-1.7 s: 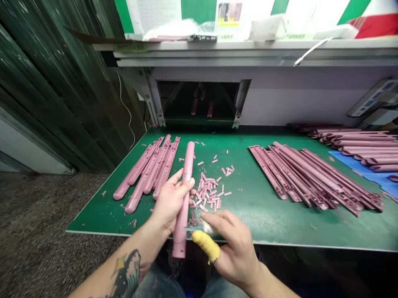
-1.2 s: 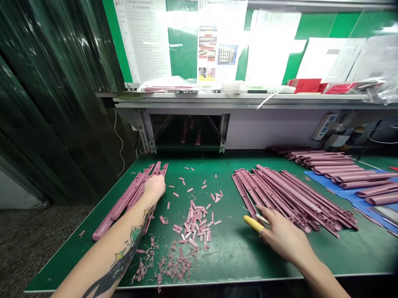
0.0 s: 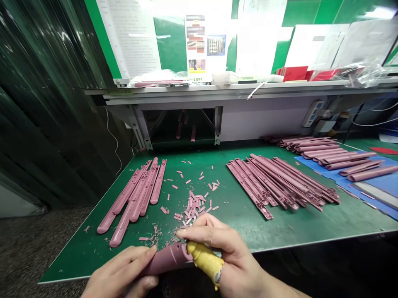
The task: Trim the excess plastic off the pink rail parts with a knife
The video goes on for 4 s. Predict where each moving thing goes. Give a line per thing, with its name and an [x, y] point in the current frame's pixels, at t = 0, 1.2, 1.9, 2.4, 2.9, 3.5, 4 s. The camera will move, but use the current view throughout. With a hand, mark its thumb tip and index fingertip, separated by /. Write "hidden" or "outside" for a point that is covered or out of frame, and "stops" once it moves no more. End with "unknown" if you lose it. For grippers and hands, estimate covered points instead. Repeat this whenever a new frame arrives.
trimming knife: [202, 248] [195, 221] [190, 217] [179, 275] [177, 246] [211, 177] [191, 210]
pink plastic rail: hidden hidden [171, 263] [169, 263] [160, 252] [174, 253] [172, 258]
right hand: [194, 255]/[179, 236] [199, 234]/[186, 216] [183, 222]/[196, 219] [169, 297]/[187, 284] [179, 251]/[177, 239] [213, 185]/[205, 182] [183, 218]/[197, 216]

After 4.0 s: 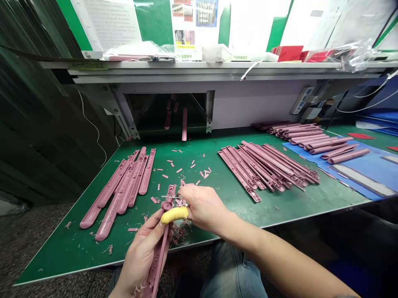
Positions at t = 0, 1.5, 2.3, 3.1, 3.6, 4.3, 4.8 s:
trimming knife: [180, 199] [173, 214] hidden [173, 252] [188, 252] [180, 239] [182, 239]
pink plastic rail: [160, 248] [160, 257] [106, 273] [40, 256] [110, 223] [94, 212] [82, 281]
left hand: [168, 220]/[168, 209] [160, 233]/[166, 222] [92, 282]/[121, 247] outside/[115, 224] [125, 231]/[102, 208] [139, 248]/[168, 235] [140, 273]/[154, 241]
right hand: [172, 207]/[187, 204] [169, 220]/[178, 234] unknown

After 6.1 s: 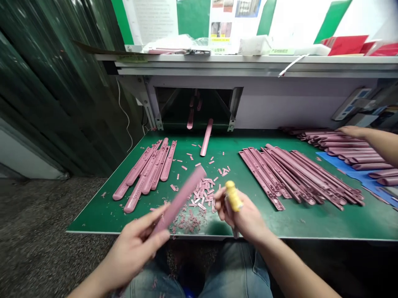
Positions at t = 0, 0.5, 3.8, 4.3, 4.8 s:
trimming knife: [229, 207] [181, 255] [208, 220] [212, 216] [215, 196]
pink plastic rail: [167, 219] [166, 207] [250, 181] stops
pink plastic rail: [206, 137] [206, 137] hidden hidden [164, 221]
left hand: [166, 224]/[169, 205] [168, 184]/[169, 188] unknown
right hand: [222, 198]/[209, 208] [170, 274]/[189, 260] [213, 225]/[194, 208] [210, 220]/[197, 206] [211, 205]/[202, 186]

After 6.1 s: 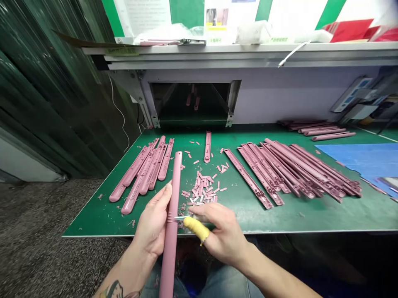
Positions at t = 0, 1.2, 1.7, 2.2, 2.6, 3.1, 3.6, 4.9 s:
trimming knife: [190, 218] [214, 183] [204, 191] [202, 219] [205, 185] [201, 194] [204, 214] [213, 230]
pink plastic rail: [172, 222] [182, 226] [181, 238] [170, 226] [187, 226] [185, 228] [157, 227] [129, 212]
left hand: [174, 185]/[176, 188] [194, 213]/[192, 204] [189, 213]/[188, 200] [178, 187]/[179, 176] [190, 215]/[191, 200] [187, 218]/[188, 206] [147, 188]/[156, 178] [167, 234]/[182, 217]
right hand: [192, 229]/[189, 214] [211, 187]/[208, 186] [195, 198]/[207, 197] [197, 238]/[193, 237] [194, 190]/[202, 202] [196, 196]/[206, 210] [202, 230]/[190, 212] [197, 257]/[200, 250]

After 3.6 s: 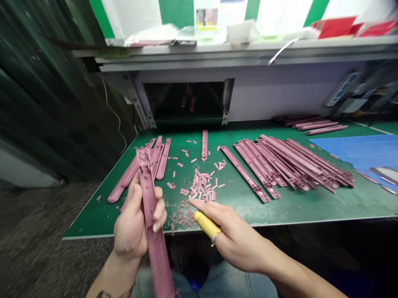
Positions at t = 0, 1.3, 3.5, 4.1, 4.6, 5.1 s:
trimming knife: [199, 210] [208, 225] [191, 219] [190, 239] [199, 211] [183, 247]
pink plastic rail: [153, 225] [124, 212] [156, 243] [129, 223] [156, 241] [157, 210]
left hand: [142, 188]/[151, 178] [163, 232]/[177, 214] [167, 243]/[173, 211] [149, 233]/[168, 215] [167, 245]/[176, 213] [159, 188]/[163, 193]
right hand: [198, 225]/[186, 209] [193, 251]/[197, 245] [185, 219]/[199, 220] [187, 231]/[199, 236] [176, 231]/[195, 234] [174, 266]/[187, 248]

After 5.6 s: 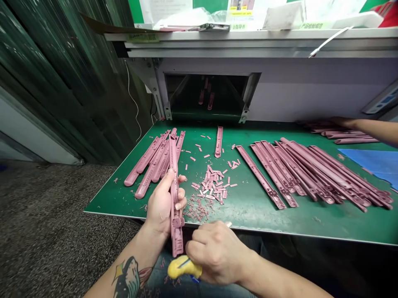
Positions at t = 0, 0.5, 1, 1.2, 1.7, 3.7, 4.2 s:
trimming knife: [191, 259] [212, 265] [204, 230] [210, 217] [220, 140] [239, 207] [220, 197]
pink plastic rail: [175, 195] [179, 189] [193, 187] [200, 185] hidden [287, 175] [287, 175]
pink plastic rail: [219, 142] [219, 142] [219, 142] [219, 142] [220, 138] hidden [163, 216]
left hand: [174, 171]/[179, 175] [175, 170]/[187, 162] [204, 170]/[199, 161] [209, 171]/[202, 161] [239, 182]/[235, 169] unknown
right hand: [181, 267]/[196, 254] [197, 287]/[185, 288] [210, 239]/[202, 223] [220, 223]/[213, 209] [217, 141]/[218, 139] [232, 201]/[222, 203] [210, 217]/[215, 205]

